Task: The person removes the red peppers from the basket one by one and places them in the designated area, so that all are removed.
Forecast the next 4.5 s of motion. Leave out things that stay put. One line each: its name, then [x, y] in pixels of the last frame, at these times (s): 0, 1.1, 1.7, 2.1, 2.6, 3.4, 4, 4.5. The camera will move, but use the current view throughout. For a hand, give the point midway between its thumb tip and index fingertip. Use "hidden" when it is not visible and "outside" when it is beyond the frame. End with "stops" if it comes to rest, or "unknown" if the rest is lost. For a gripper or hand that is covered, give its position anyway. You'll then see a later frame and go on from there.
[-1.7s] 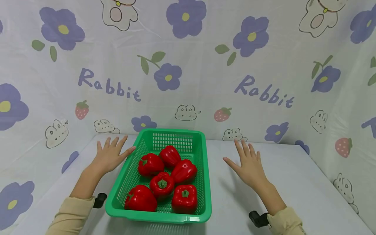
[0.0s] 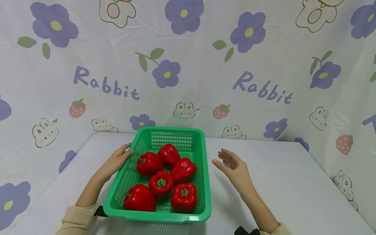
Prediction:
right hand: [218, 152] [194, 155] [181, 160] [173, 164] [167, 167] [155, 176] [149, 183] [146, 183]

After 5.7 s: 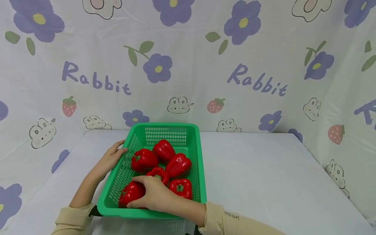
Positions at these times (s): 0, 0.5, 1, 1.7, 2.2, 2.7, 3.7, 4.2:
red bell pepper: [132, 195] [133, 194] [132, 194] [132, 192] [134, 187] [143, 179] [199, 146] [220, 147]
right hand: [138, 185] [140, 185] [140, 186] [140, 184] [143, 173] [154, 167] [208, 143] [225, 143]

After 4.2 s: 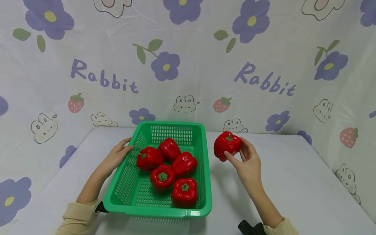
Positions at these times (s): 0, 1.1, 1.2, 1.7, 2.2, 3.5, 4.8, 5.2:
red bell pepper: [227, 146] [235, 153] [235, 153] [233, 158] stops
right hand: [232, 142] [238, 148] [238, 148] [239, 148] [237, 145] [202, 149] [172, 155] [167, 156]

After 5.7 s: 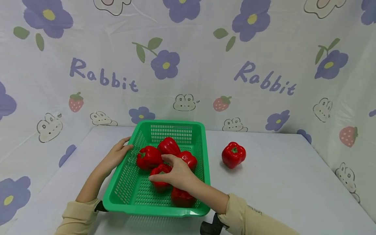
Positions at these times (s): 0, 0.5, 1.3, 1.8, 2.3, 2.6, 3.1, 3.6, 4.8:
red bell pepper: [160, 178] [160, 178] [160, 178] [157, 180] [157, 179] [157, 179] [156, 177] [163, 171] [213, 151]
right hand: [162, 161] [159, 164] [161, 166] [161, 170] [162, 171] [162, 170] [161, 167] [166, 162] [216, 144]

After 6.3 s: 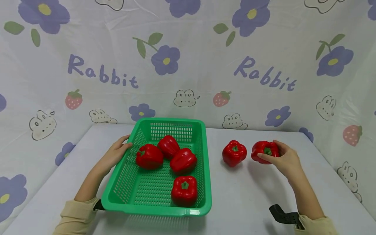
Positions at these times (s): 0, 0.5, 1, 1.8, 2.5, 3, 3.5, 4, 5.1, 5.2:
red bell pepper: [265, 152] [260, 159] [253, 156] [256, 149] stops
right hand: [263, 145] [260, 151] [257, 149] [256, 142] [254, 134] [232, 138] [218, 145] [203, 153] [183, 166] [183, 168]

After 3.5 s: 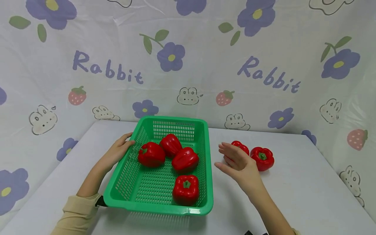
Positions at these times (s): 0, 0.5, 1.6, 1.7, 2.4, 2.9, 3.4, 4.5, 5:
red bell pepper: [186, 189] [186, 189] [186, 189] [186, 189] [185, 190] [181, 185] [177, 176] [236, 152] [270, 149]
right hand: [220, 150] [205, 157] [184, 170] [184, 172] [187, 181] [186, 179] [183, 168] [239, 147] [272, 144]

